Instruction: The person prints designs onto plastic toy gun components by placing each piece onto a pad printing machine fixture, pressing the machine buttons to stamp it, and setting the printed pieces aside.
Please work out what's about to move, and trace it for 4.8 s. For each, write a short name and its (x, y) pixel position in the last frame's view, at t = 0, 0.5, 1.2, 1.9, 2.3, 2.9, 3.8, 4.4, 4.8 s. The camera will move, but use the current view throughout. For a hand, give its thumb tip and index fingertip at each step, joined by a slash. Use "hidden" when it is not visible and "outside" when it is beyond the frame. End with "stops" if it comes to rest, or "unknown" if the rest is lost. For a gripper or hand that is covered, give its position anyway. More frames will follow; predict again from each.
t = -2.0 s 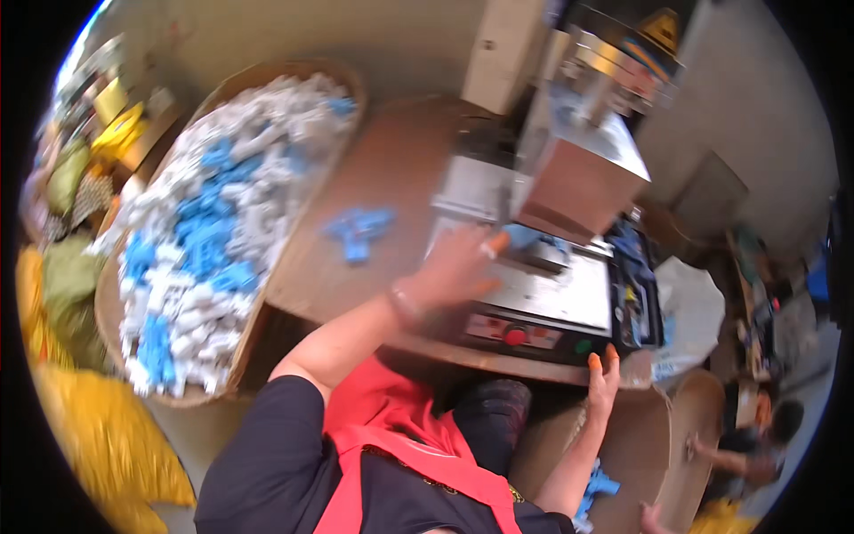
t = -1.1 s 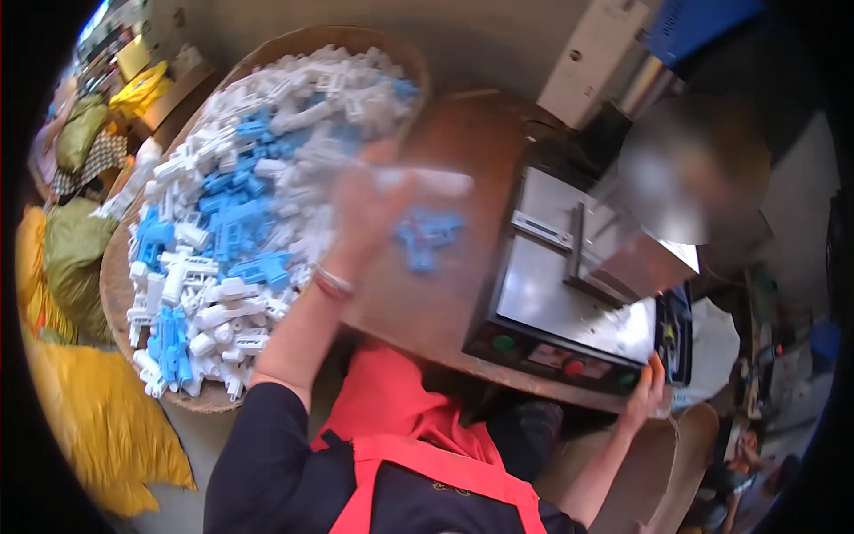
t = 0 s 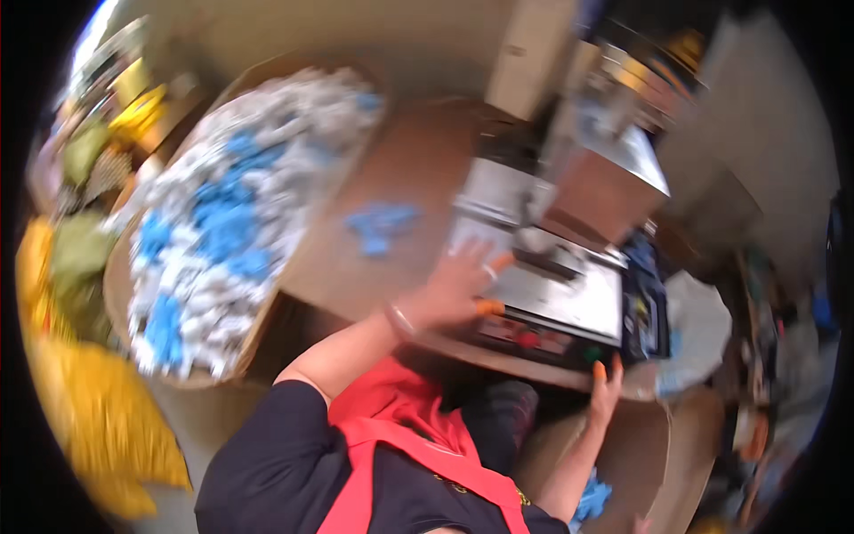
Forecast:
white plastic toy gun: (544, 243) (550, 246) (557, 250) (602, 492) hidden hidden hidden hidden hidden
white plastic toy gun: hidden hidden (494, 268) (523, 232) (554, 242) (559, 246) (566, 252) hidden hidden
blue plastic toy gun: hidden hidden hidden hidden hidden hidden (488, 248) (550, 245) (550, 245)
left hand: (498, 291)/(509, 257) (271, 261)/(269, 251) (462, 288)/(476, 257) (509, 264)/(512, 239) (544, 256)/(547, 238) (308, 253)/(316, 240) (473, 279)/(481, 248) (530, 273)/(530, 243) (404, 266)/(409, 236)
right hand: (603, 368)/(618, 359) (614, 365)/(631, 356) (583, 257)/(588, 246) (610, 376)/(623, 366) (598, 358)/(612, 347) (612, 357)/(633, 349) (597, 258)/(606, 252) (611, 373)/(626, 362) (612, 355)/(629, 349)

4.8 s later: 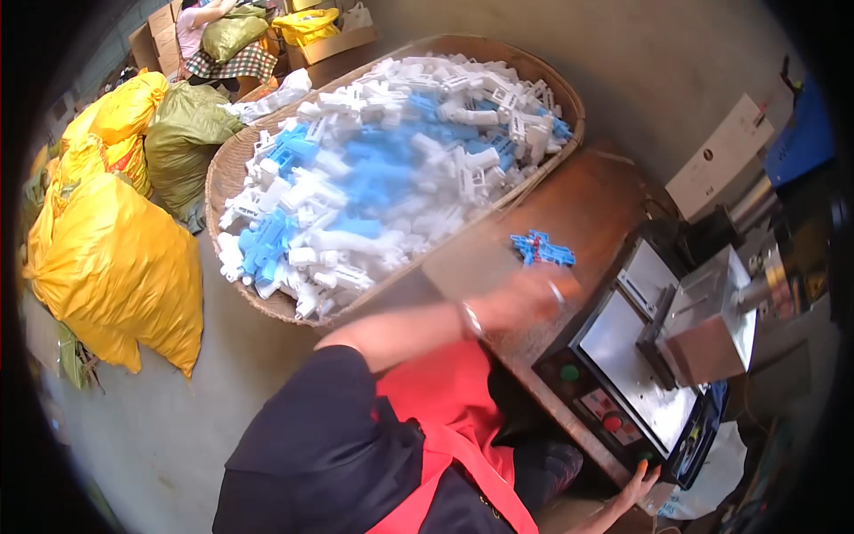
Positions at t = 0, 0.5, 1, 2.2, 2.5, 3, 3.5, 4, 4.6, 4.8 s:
blue plastic toy gun: hidden hidden (630, 335) (673, 339) (679, 352) (690, 374) (699, 396) hidden hidden hidden
white plastic toy gun: hidden hidden hidden hidden hidden (598, 307) (650, 331) (660, 351) stops
left hand: (549, 310)/(569, 287) (443, 170)/(448, 156) (608, 340)/(616, 311) (576, 378)/(611, 358) (401, 261)/(410, 240) (567, 309)/(569, 290) (628, 354)/(647, 340) (635, 370)/(652, 345) (404, 265)/(422, 255) (412, 262)/(422, 247)
right hand: (647, 463)/(659, 464) (643, 479)/(662, 474) (681, 365)/(691, 355) (654, 459)/(664, 466) (653, 467)/(664, 472) (669, 434)/(681, 420) (695, 414)/(704, 412) (641, 481)/(656, 480) (645, 480)/(657, 474) (640, 476)/(653, 466)

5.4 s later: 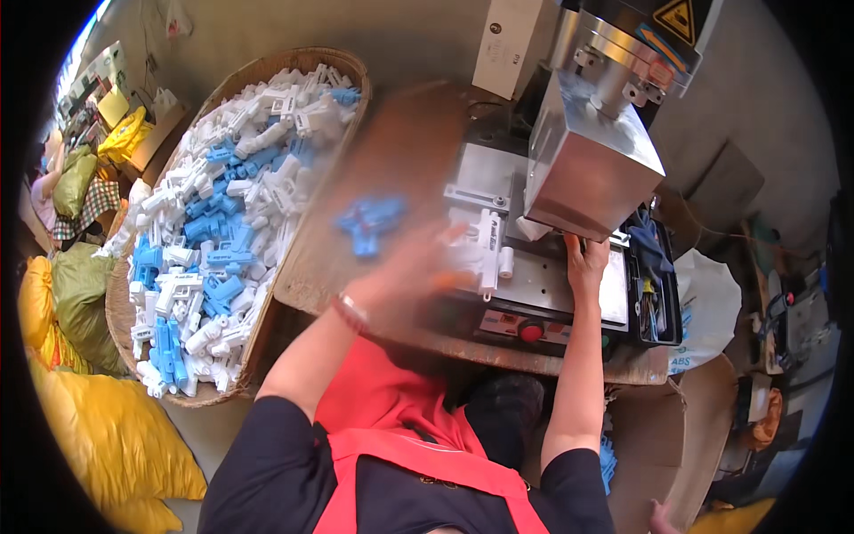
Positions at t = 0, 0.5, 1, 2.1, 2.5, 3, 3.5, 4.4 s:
white plastic toy gun: (540, 228) (621, 451) hidden hidden hidden hidden hidden hidden
white plastic toy gun: (483, 250) (555, 233) (535, 223) (536, 231) (647, 317) hidden hidden hidden
white plastic toy gun: hidden hidden hidden (479, 244) (489, 213) (534, 228) stops
left hand: (466, 263)/(464, 219) (530, 233)/(536, 221) (455, 317)/(472, 277) (477, 311)/(499, 277) (468, 253)/(481, 224) (499, 275)/(507, 235) (280, 313)/(284, 301) (460, 249)/(443, 200)
right hand: (575, 233)/(581, 221) (666, 429)/(685, 407) (613, 333)/(635, 326) (574, 246)/(583, 233) (662, 325)/(678, 310) (607, 352)/(626, 341) (622, 349)/(633, 336) (569, 236)/(575, 224)

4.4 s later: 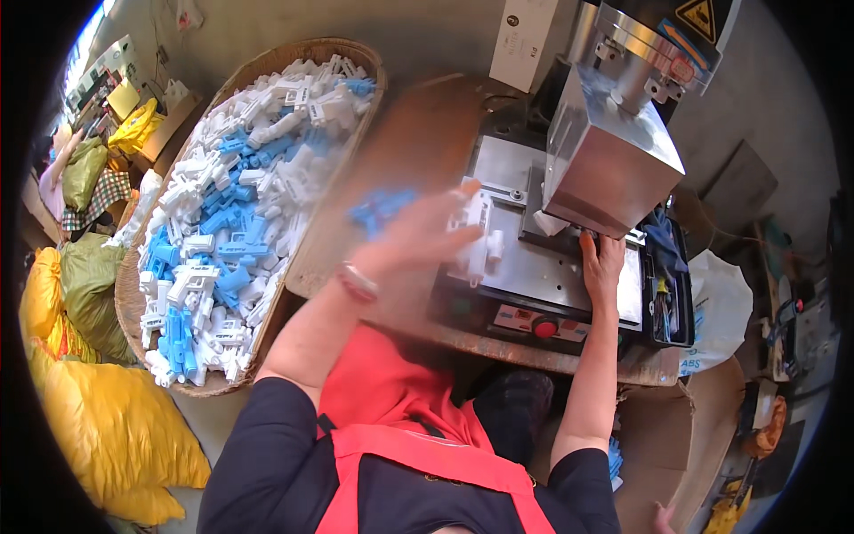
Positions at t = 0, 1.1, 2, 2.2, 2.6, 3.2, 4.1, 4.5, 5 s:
white plastic toy gun: (474, 235) (565, 227) (565, 227) (565, 227) (639, 261) hidden hidden hidden hidden
blue plastic toy gun: hidden hidden (344, 171) (503, 241) (518, 217) (564, 222) (559, 223) (556, 223) (667, 432)
white plastic toy gun: hidden hidden hidden hidden hidden hidden hidden (488, 235) (550, 212)
left hand: (481, 242)/(465, 192) (499, 298)/(517, 252) (341, 197)/(341, 167) (469, 271)/(485, 240) (497, 253)/(507, 223) (489, 301)/(507, 252) (301, 154)/(283, 132) (465, 230)/(444, 202) (538, 230)/(543, 210)
right hand: (590, 234)/(596, 222) (624, 347)/(646, 341) (629, 331)/(640, 313) (600, 253)/(609, 238) (654, 281)/(668, 271) (616, 348)/(634, 340) (632, 352)/(659, 337) (589, 235)/(597, 226) (696, 429)/(715, 415)

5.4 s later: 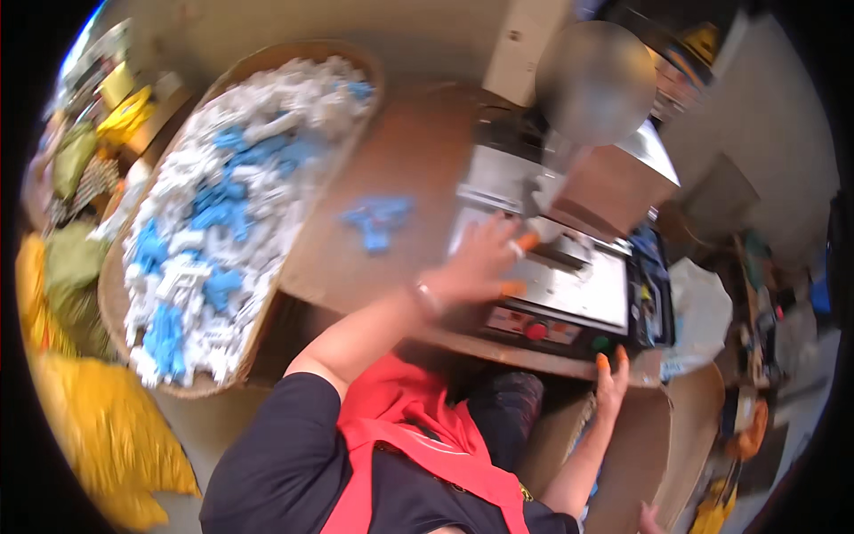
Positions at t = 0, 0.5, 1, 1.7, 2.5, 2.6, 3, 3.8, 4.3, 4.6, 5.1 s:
white plastic toy gun: (550, 232) (550, 232) hidden hidden (672, 432) (634, 485) hidden hidden hidden hidden hidden
white plastic toy gun: hidden hidden hidden (396, 187) (524, 226) (549, 226) (551, 232) (553, 232) (555, 231) (638, 341) hidden
white plastic toy gun: hidden hidden hidden hidden hidden hidden hidden hidden (494, 240) (533, 217) (549, 233)
left hand: (520, 282)/(530, 239) (407, 263)/(411, 226) (420, 243)/(422, 221) (406, 195)/(393, 182) (495, 259)/(504, 228) (530, 245)/(533, 221) (486, 292)/(506, 252) (305, 169)/(294, 153) (461, 266)/(461, 236) (518, 241)/(519, 220) (499, 279)/(512, 241)
right hand: (605, 358)/(624, 347) (617, 357)/(635, 350) (620, 355)/(637, 346) (623, 329)/(630, 311) (676, 433)/(700, 426) (649, 421)/(665, 407) (597, 345)/(617, 339) (615, 354)/(631, 339) (581, 234)/(588, 224) (654, 365)/(663, 358) (604, 357)/(622, 345)

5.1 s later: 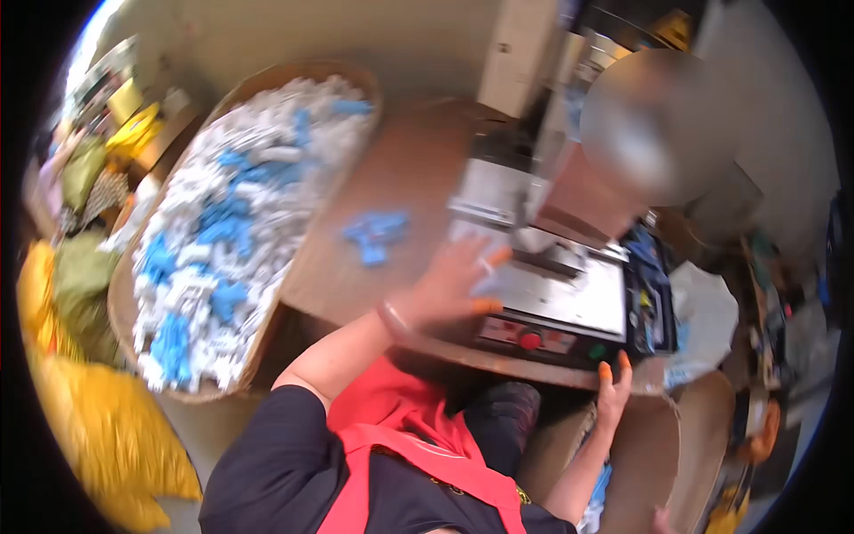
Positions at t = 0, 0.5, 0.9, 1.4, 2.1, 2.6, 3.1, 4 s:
white plastic toy gun: (540, 242) (551, 245) (560, 248) (571, 252) hidden hidden hidden hidden
white plastic toy gun: hidden hidden (412, 211) (508, 238) (548, 244) hidden hidden hidden
white plastic toy gun: hidden hidden hidden hidden hidden hidden (440, 256) (562, 248)
left hand: (491, 289)/(503, 251) (332, 179)/(323, 161) (424, 208)/(411, 181) (485, 270)/(485, 247) (476, 323)/(493, 276) (291, 231)/(295, 216) (485, 211)/(457, 202) (553, 246)/(552, 241)
right hand: (604, 365)/(622, 353) (614, 364)/(636, 355) (614, 331)/(620, 313) (599, 257)/(606, 256) (602, 361)/(625, 355) (615, 366)/(635, 358) (614, 315)/(622, 295) (636, 442)/(649, 429)

